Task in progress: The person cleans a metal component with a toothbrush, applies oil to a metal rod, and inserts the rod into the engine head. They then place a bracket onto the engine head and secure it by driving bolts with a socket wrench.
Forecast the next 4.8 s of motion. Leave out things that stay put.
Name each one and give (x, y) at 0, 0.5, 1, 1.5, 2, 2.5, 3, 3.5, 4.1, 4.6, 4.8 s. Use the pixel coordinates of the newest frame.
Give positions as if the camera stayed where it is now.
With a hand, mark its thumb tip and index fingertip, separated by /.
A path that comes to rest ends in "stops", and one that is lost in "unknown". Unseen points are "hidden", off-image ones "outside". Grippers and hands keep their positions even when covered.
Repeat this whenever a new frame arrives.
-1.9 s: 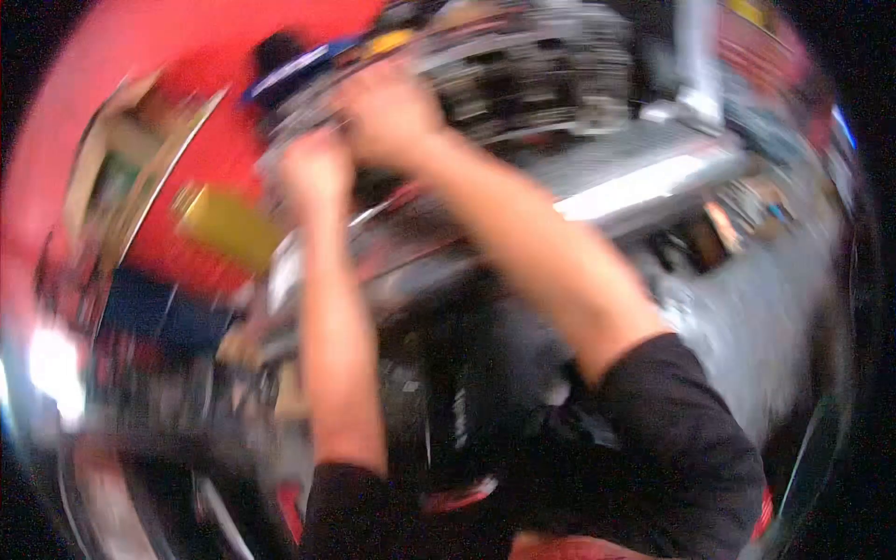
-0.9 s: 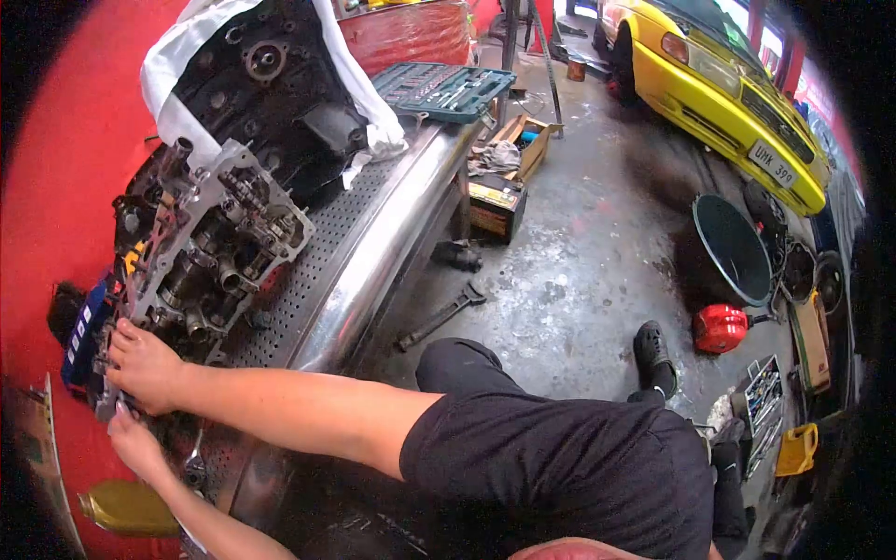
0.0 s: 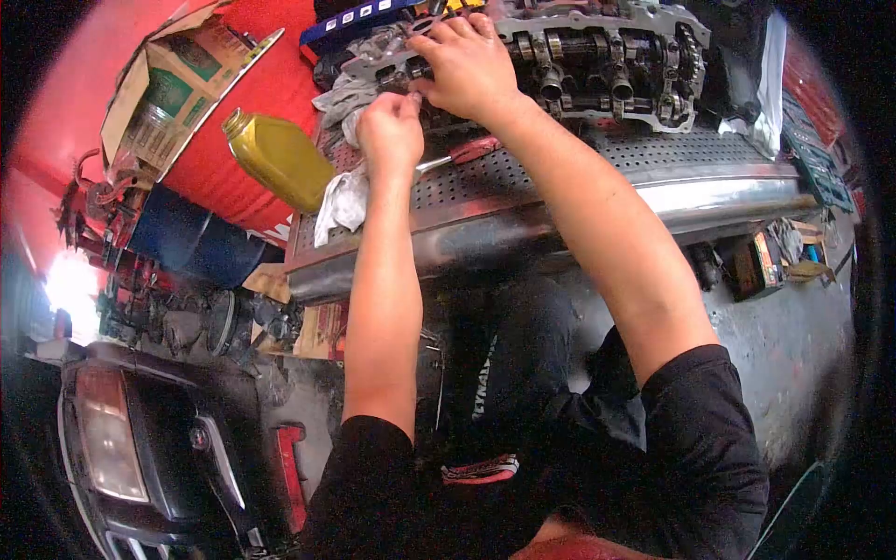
white rag: (342, 204) (342, 204) (342, 204) (342, 204) (342, 204) (342, 204) (359, 167) (492, 101) (541, 160) stops
steel socket with extension bar: hidden hidden hidden hidden hidden hidden hidden hidden hidden (351, 124) (395, 127)
left hand: (417, 97)/(405, 106) (417, 95)/(406, 109) (416, 97)/(401, 106) (415, 93)/(405, 106) (415, 88)/(404, 103) (400, 129)/(359, 106) (349, 176)/(346, 175) (378, 184)/(360, 166) (394, 156)/(384, 159) (356, 152)/(361, 148) (389, 147)/(398, 144)
right hand: (422, 80)/(415, 46) (420, 76)/(419, 43) (418, 74)/(418, 40) (416, 72)/(417, 45) (417, 73)/(418, 45) (427, 82)/(412, 41) (370, 162)/(360, 165) (492, 96)/(495, 125) (411, 198)/(400, 153) (410, 183)/(405, 163) (410, 123)/(398, 136)

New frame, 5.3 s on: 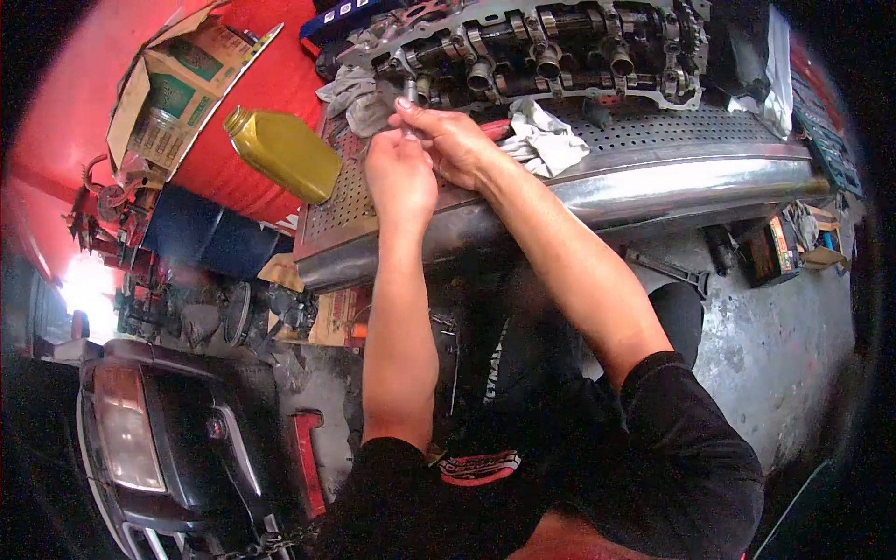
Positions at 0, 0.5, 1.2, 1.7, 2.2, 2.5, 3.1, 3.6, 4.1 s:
steel socket with extension bar: (409, 106) (390, 146) (400, 118) (404, 106) (404, 119) (404, 108) (400, 122) (404, 110) (402, 114)
left hand: (406, 137)/(412, 138) (400, 135)/(408, 144) (398, 146)/(381, 141) (397, 139)/(384, 134) (412, 137)/(393, 138) (398, 138)/(403, 146) (402, 136)/(394, 139) (400, 134)/(405, 138) (412, 122)/(394, 128)

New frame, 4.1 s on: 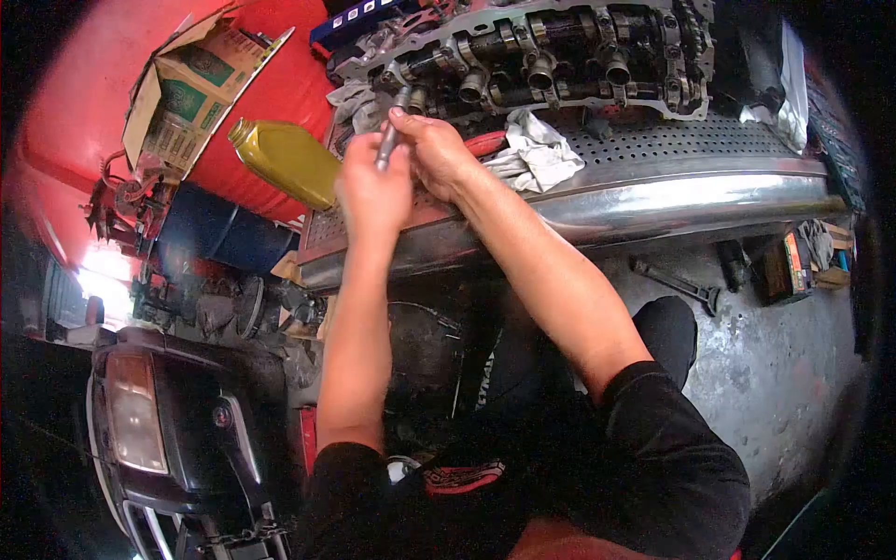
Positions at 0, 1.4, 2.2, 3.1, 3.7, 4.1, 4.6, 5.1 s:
steel socket with extension bar: (392, 129) (370, 116) (373, 108) (379, 103) (368, 124) (373, 117) (374, 110) (378, 96)
left hand: (399, 138)/(383, 143) (367, 128)/(359, 131) (362, 130)/(355, 126) (377, 136)/(353, 131) (349, 134)/(370, 147) (364, 126)/(372, 148) (368, 118)/(373, 133) (367, 117)/(378, 140)
right hand: (396, 109)/(385, 128) (368, 97)/(367, 110) (378, 94)/(365, 111) (375, 91)/(370, 111) (373, 92)/(366, 104) (380, 91)/(364, 105) (380, 88)/(361, 101) (376, 90)/(365, 113)

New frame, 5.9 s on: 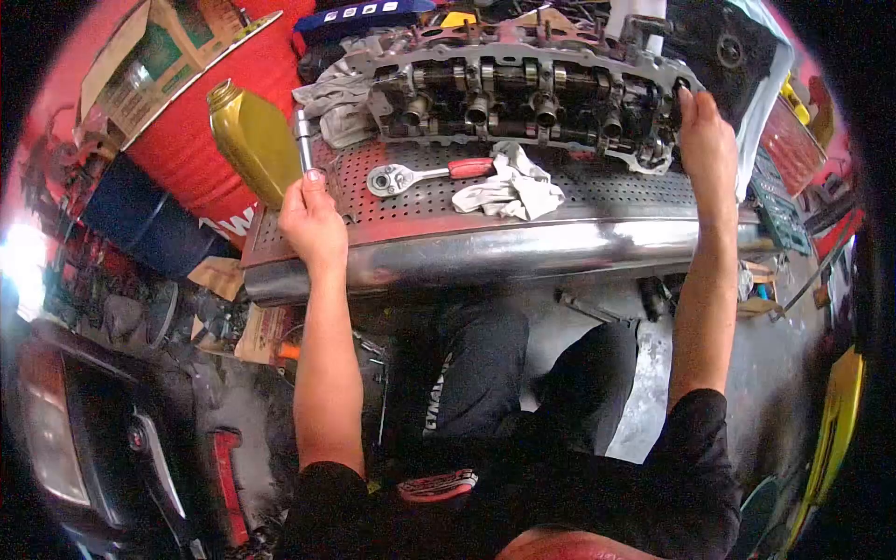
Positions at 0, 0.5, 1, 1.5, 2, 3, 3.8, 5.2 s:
red-handled ratchet wrench: (428, 174) (428, 174) (428, 174) (428, 174) (428, 174) (428, 174) (428, 174) (539, 167)
steel socket with extension bar: (305, 144) (311, 145) (312, 146) (313, 146) (313, 145) (322, 145) (379, 169) (360, 182)
left hand: (311, 173)/(323, 179) (316, 172)/(326, 182) (318, 175)/(326, 181) (320, 178)/(327, 180) (317, 175)/(327, 180) (327, 179)/(331, 188) (370, 219)/(380, 218) (390, 190)/(404, 199)
right hand: (686, 96)/(697, 107) (682, 102)/(693, 116) (680, 94)/(690, 112) (678, 97)/(691, 120) (677, 112)/(685, 128) (684, 118)/(696, 97) (390, 174)/(386, 173) (463, 261)/(426, 241)

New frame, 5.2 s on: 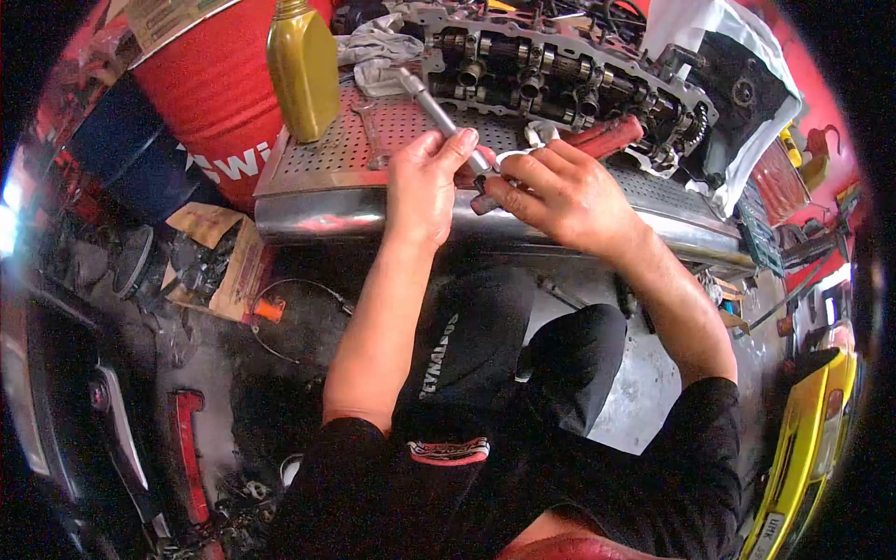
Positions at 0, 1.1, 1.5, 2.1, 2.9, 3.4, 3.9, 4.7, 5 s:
red-handled ratchet wrench: (567, 151) (584, 130) (582, 117) (486, 134) (491, 102) (459, 124) (469, 116) (487, 105) (490, 108)
steel socket with extension bar: (438, 118) (465, 75) (472, 66) (468, 65) (463, 61) (468, 55) stops
left hand: (469, 131)/(477, 143) (468, 104)/(479, 98) (467, 97)/(478, 92) (478, 62)/(470, 57) (461, 76)/(456, 64) (452, 87)/(457, 74) (477, 68)/(473, 63) (444, 65)/(465, 66) (448, 67)/(466, 67)
right hand: (528, 207)/(502, 182) (517, 158)/(492, 121) (513, 148)/(493, 118) (472, 144)/(494, 158) (491, 117)/(538, 125) (473, 115)/(496, 109) (464, 127)/(473, 149) (487, 105)/(525, 106) (503, 107)/(523, 106)

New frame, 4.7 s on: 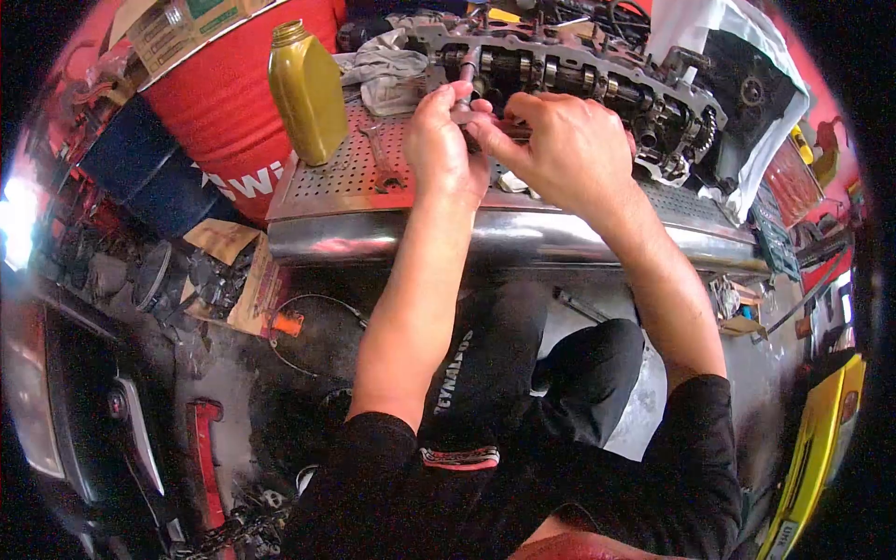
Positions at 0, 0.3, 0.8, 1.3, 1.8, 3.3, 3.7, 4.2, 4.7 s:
red-handled ratchet wrench: (490, 123) (495, 127) (534, 120) (518, 136) (515, 132) hidden (528, 137) (481, 162) (504, 155)
steel socket with extension bar: (466, 73) (468, 73) (470, 76) (474, 56) (473, 73) (521, 85) (462, 83) (467, 74) (469, 70)
left hand: (442, 87)/(463, 87) (446, 89)/(464, 88) (453, 92)/(470, 90) (483, 71)/(487, 75) (485, 134)/(500, 106) (475, 90)/(496, 97) (430, 96)/(432, 95) (433, 99)/(433, 95) (449, 92)/(443, 84)
right hand: (484, 130)/(525, 126) (501, 130)/(523, 127) (566, 117)/(557, 98) (532, 159)/(551, 157) (544, 146)/(539, 134) (491, 149)/(511, 146) (505, 174)/(517, 157) (520, 189)/(526, 174) (553, 178)/(559, 170)

